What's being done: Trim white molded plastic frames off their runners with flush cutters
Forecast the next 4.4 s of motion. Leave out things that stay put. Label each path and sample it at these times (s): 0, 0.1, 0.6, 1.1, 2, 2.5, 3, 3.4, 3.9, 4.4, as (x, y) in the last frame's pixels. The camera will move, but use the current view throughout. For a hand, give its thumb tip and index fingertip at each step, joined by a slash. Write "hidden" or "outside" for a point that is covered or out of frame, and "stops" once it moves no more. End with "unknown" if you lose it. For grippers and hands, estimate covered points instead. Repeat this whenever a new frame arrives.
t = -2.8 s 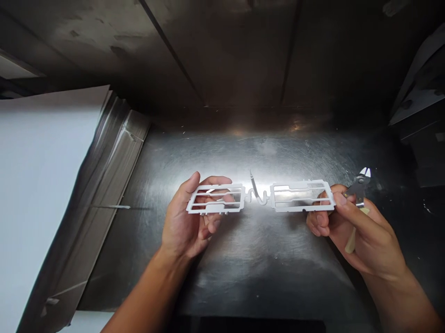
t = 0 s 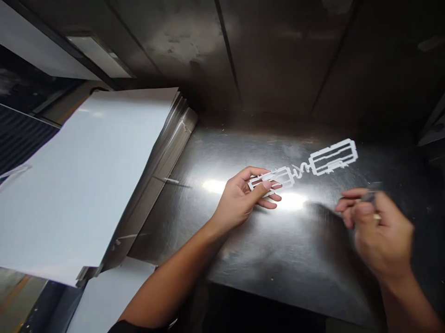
white molded plastic frame: (270, 181) (274, 184) (283, 197) (285, 199) (263, 224) (250, 239) (253, 241) (257, 237) (262, 241) (264, 242)
white molded plastic frame: (334, 157) (350, 170) (361, 185) (361, 188) (306, 202) (270, 174) (287, 200) (280, 188) (285, 193) (284, 195)
white plastic runner with thin stem: (301, 169) (308, 177) (319, 190) (321, 193) (301, 199) (290, 202) (315, 205) (314, 185) (321, 193) (321, 194)
flush cutters with cream handles: (372, 203) (328, 207) (316, 209) (317, 209) (280, 231) (318, 218) (354, 207) (309, 207) (314, 207) (316, 207)
left hand: (277, 180)/(269, 177) (281, 185)/(273, 180) (288, 197)/(284, 190) (289, 200)/(286, 192) (295, 209)/(292, 208) (289, 197)/(276, 192) (291, 199)/(280, 192) (282, 186)/(268, 188) (286, 191)/(273, 193) (286, 194)/(275, 196)
right hand: (351, 196)/(342, 197) (323, 209)/(315, 208) (312, 212)/(309, 221) (311, 213)/(313, 226) (272, 242)/(285, 239) (296, 218)/(299, 205) (325, 199)/(324, 195) (308, 211)/(307, 189) (310, 209)/(313, 183) (312, 211)/(322, 178)

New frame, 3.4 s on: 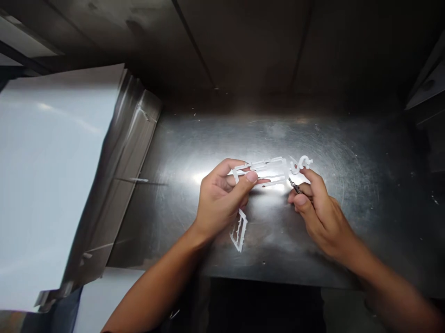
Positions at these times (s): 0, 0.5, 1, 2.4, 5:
white molded plastic frame: (238, 230) (244, 234) (246, 234) (206, 235) (221, 210)
white molded plastic frame: (261, 172) (267, 177) (267, 179) (236, 167) hidden
white plastic runner with thin stem: (300, 165) (308, 173) (309, 174) (294, 176) (279, 179)
left hand: (262, 170)/(249, 174) (267, 176)/(255, 179) (268, 179)/(258, 182) (251, 170)/(270, 168) (225, 156)/(233, 167)
right hand: (295, 194)/(294, 170) (297, 191)/(300, 162) (298, 193)/(309, 156) (292, 199)/(300, 172) (287, 196)/(298, 183)

